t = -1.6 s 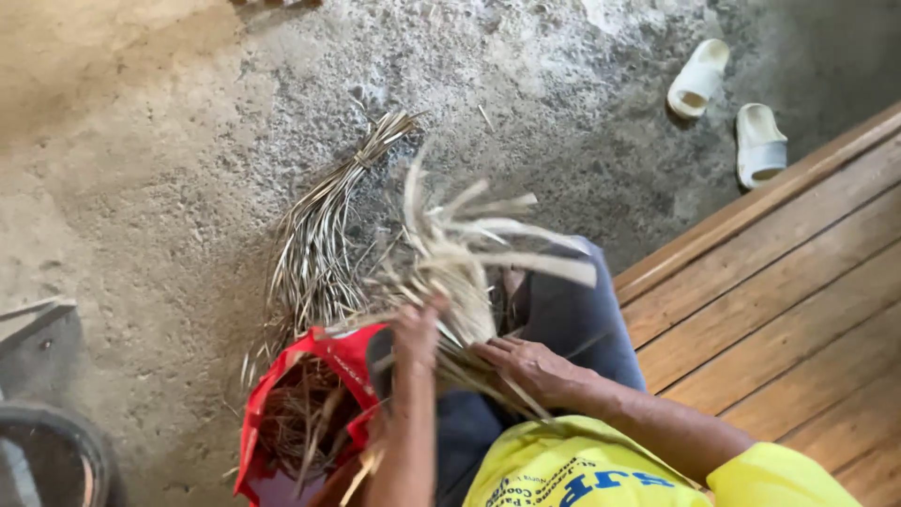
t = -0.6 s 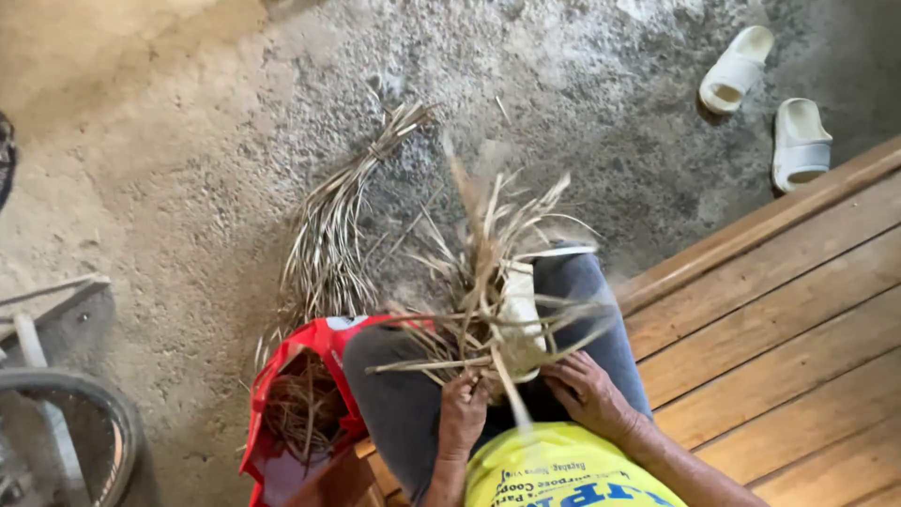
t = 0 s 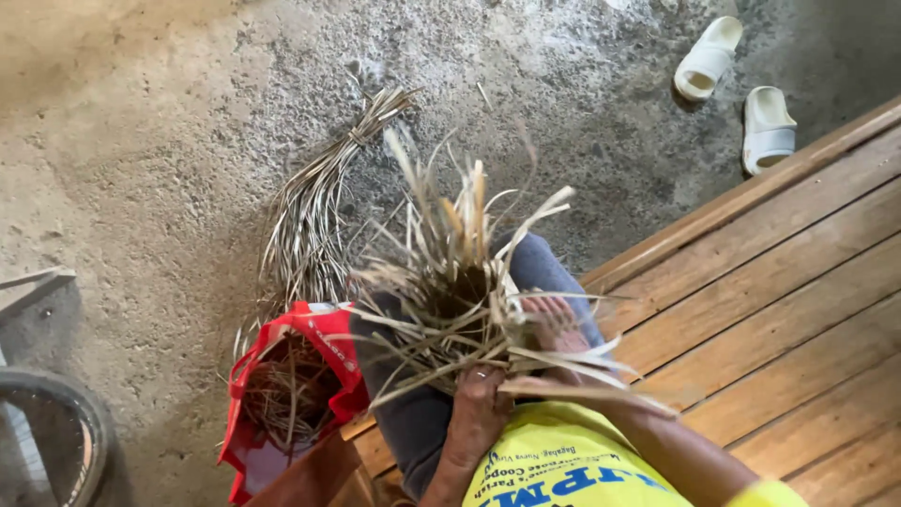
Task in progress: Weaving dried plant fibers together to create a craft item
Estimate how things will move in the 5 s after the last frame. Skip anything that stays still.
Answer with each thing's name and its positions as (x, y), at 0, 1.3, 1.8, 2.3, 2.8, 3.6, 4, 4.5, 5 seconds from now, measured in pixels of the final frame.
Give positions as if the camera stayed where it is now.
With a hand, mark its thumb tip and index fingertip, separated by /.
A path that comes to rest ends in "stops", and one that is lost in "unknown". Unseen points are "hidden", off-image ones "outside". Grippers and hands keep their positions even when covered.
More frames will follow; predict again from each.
partly woven straw basket with loose strands: (472, 310) (450, 315) (458, 318) (455, 315) (455, 311) (451, 316) (448, 317) (447, 325) (453, 327)
left hand: (506, 389)/(510, 373) (495, 378)/(502, 376) (489, 380)/(484, 386) (485, 361)/(475, 351) (485, 359)/(477, 347) (480, 367)/(471, 343) (473, 387)/(473, 379) (467, 383)/(468, 379) (470, 380)/(471, 381)
right hand: (513, 375)/(518, 295) (496, 390)/(497, 372) (513, 360)/(499, 360) (483, 361)/(476, 357) (488, 379)/(491, 367) (477, 346)/(469, 348) (494, 363)/(463, 337) (496, 381)/(472, 332) (482, 387)/(462, 383)

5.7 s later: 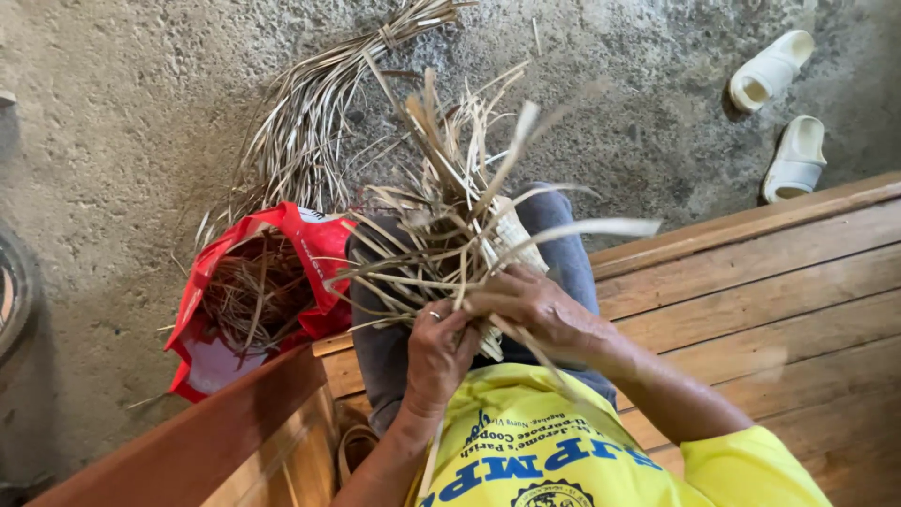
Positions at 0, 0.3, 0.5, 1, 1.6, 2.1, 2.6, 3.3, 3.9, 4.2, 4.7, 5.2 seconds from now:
left hand: (475, 314)/(480, 318) (474, 321)/(481, 316) (476, 312)/(478, 304) (484, 318)/(488, 314) (487, 321)/(485, 317) (487, 314)/(493, 302) (478, 306)/(483, 318) (487, 305)/(484, 313) (484, 291)/(484, 296) (499, 294)/(489, 301) (487, 299)/(482, 293) (476, 284)/(468, 318)
right hand: (494, 324)/(462, 308) (507, 333)/(483, 318) (514, 343)/(490, 324) (510, 339)/(482, 319) (485, 320)/(472, 311) (491, 305)/(493, 303) (508, 328)/(487, 321) (495, 302)/(489, 292) (506, 316)/(510, 309) (518, 337)/(517, 330) (512, 311)/(514, 301) (510, 312)/(497, 301)

